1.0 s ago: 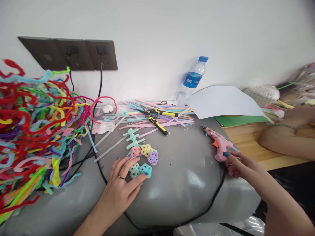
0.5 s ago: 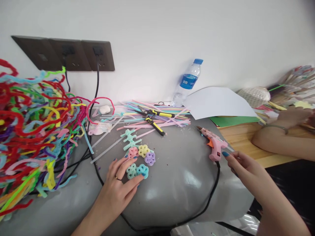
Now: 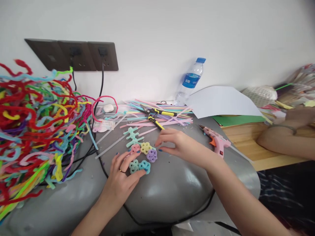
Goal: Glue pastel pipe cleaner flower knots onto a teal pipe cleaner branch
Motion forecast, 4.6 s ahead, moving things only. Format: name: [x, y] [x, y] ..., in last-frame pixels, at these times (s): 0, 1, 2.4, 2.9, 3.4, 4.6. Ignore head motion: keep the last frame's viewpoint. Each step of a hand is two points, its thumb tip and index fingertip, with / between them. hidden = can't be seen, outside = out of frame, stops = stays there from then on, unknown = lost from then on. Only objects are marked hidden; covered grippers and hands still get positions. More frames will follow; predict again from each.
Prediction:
right hand: [160, 146]/[157, 150] [148, 153]/[150, 160] [146, 156]/[148, 161] [146, 155]/[150, 161] [149, 153]/[152, 161] [150, 154]/[150, 156]

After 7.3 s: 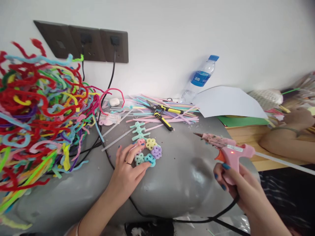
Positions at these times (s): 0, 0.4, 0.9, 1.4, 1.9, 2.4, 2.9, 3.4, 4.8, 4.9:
pink hot glue gun: [229, 149] [196, 174] [180, 180] [179, 180] [185, 180] [225, 145] stops
right hand: [220, 162]/[221, 173] [194, 186]/[182, 188] [175, 193]/[172, 193] [172, 192]/[176, 196] [179, 194]/[176, 195] [227, 145]/[220, 158] [231, 155]/[223, 161] [180, 141]/[178, 144] [156, 150]/[155, 153] [156, 150]/[155, 153]

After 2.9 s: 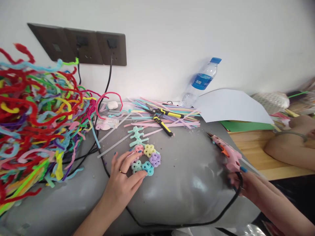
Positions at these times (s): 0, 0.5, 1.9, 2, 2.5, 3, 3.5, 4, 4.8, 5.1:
left hand: [140, 170]/[145, 174] [141, 170]/[147, 172] [140, 169]/[146, 171] [140, 169]/[146, 171] [137, 169]/[143, 167] [142, 172]/[147, 177] [138, 169]/[145, 175] stops
right hand: [234, 164]/[226, 169] [180, 150]/[177, 152] [154, 157]/[154, 160] [154, 157]/[154, 161] [153, 157]/[154, 161] [153, 157]/[153, 160] [155, 159]/[152, 160] [156, 160]/[155, 162] stops

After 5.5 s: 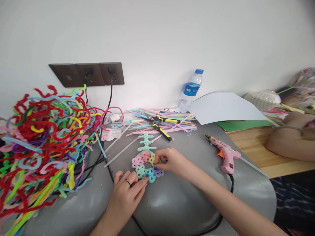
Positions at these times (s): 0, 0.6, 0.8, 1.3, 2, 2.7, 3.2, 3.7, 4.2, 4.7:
left hand: [144, 180]/[148, 179] [144, 179]/[148, 179] [144, 179]/[148, 179] [144, 178]/[148, 179] [144, 178]/[148, 179] [140, 177]/[148, 178] [136, 178]/[145, 177] stops

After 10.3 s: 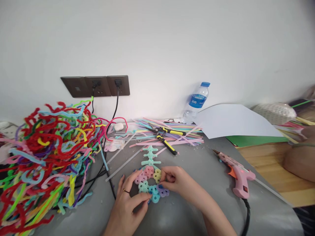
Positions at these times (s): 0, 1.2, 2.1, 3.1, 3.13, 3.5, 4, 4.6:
pastel pipe cleaner flower ring with teal branch: [151, 174] [151, 176] [158, 158] [167, 125] [165, 125] [162, 129] [173, 103] [180, 118]
left hand: [140, 194]/[150, 196] [137, 162]/[141, 163] [147, 146]/[149, 149] [172, 172]/[169, 150] [176, 174]/[171, 148] [190, 175]/[181, 189] [161, 187]/[161, 204] [106, 164]/[109, 172]
right hand: [163, 186]/[164, 185] [169, 172]/[176, 178] [176, 155]/[170, 147] [171, 102]/[179, 108] [169, 101]/[177, 108] [163, 105]/[167, 109] [182, 82]/[183, 84] [191, 102]/[195, 104]

